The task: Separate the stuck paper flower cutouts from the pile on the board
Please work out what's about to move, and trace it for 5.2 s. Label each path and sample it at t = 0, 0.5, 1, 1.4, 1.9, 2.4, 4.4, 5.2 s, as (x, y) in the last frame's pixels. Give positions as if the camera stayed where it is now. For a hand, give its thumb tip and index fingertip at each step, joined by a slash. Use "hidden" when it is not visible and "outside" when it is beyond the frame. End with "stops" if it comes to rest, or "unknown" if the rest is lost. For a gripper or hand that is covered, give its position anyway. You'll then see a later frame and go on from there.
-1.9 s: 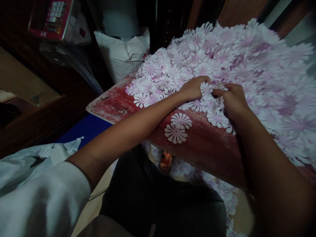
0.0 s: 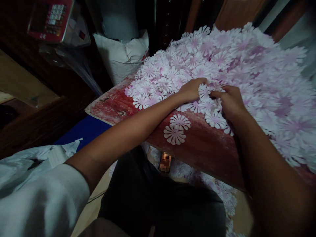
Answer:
right hand: (208, 96)/(209, 95) (205, 94)/(210, 96) (208, 96)/(209, 95) (206, 94)/(208, 96) (206, 93)/(207, 95) (206, 94)/(208, 96) (213, 87)/(219, 91) (215, 86)/(218, 90)

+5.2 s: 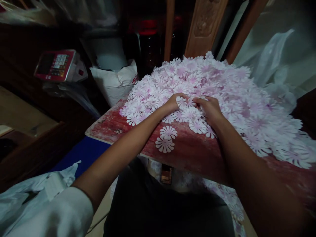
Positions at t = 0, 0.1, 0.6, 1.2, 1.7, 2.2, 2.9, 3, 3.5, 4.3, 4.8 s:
right hand: (192, 100)/(196, 103) (193, 100)/(197, 103) (193, 99)/(197, 104) (192, 100)/(197, 103) (193, 99)/(198, 102) (187, 103)/(195, 105) stops

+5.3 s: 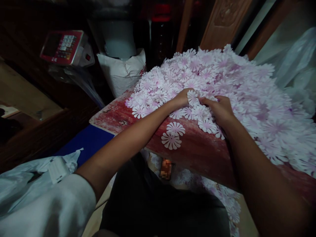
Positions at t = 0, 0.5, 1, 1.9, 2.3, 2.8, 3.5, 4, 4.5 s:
left hand: (198, 97)/(195, 98) (200, 98)/(195, 99) (204, 98)/(196, 99) (201, 98)/(194, 99) (198, 97)/(194, 99) stops

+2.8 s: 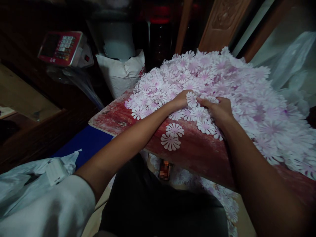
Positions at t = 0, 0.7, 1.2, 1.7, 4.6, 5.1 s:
stuck bunch of pink-white paper flowers: (194, 99) (194, 99) (194, 99) (194, 100) (228, 127) (226, 130)
pink-white paper flower cutout: (206, 125) (206, 125) (206, 125) (206, 125) (206, 125) (227, 151)
left hand: (196, 98)/(192, 99) (196, 100)/(193, 100) (197, 99)/(194, 100) (196, 101)/(194, 100) (236, 122)/(225, 126) (242, 119)/(225, 125)
right hand: (194, 100)/(204, 101) (199, 102)/(203, 101) (201, 101)/(204, 103) (201, 101)/(204, 103) (241, 126)/(234, 135) (235, 152)/(232, 152)

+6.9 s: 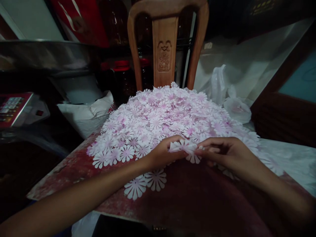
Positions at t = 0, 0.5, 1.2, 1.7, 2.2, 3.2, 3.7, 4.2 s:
stuck bunch of pink-white paper flowers: (185, 149) (180, 144) (182, 149) (182, 149) (178, 149) (185, 152) (180, 151) (178, 149)
pale paper flower cutout: hidden hidden hidden (194, 154) (229, 207) hidden hidden hidden
pale paper flower cutout: hidden hidden hidden hidden hidden (194, 154) (200, 152) (216, 230)
left hand: (197, 158)/(185, 149) (194, 149)/(184, 149) (194, 161)/(184, 146) (197, 153)/(182, 153) (196, 157)/(182, 154) (195, 162)/(188, 156) (195, 160)/(187, 157) (195, 153)/(190, 151)
right hand: (190, 154)/(194, 153) (221, 209)/(227, 226) (187, 154)/(189, 154) (189, 154)/(191, 152) (208, 185)/(219, 202) (193, 151)/(197, 153) (201, 144)/(206, 148) (208, 218)/(227, 221)

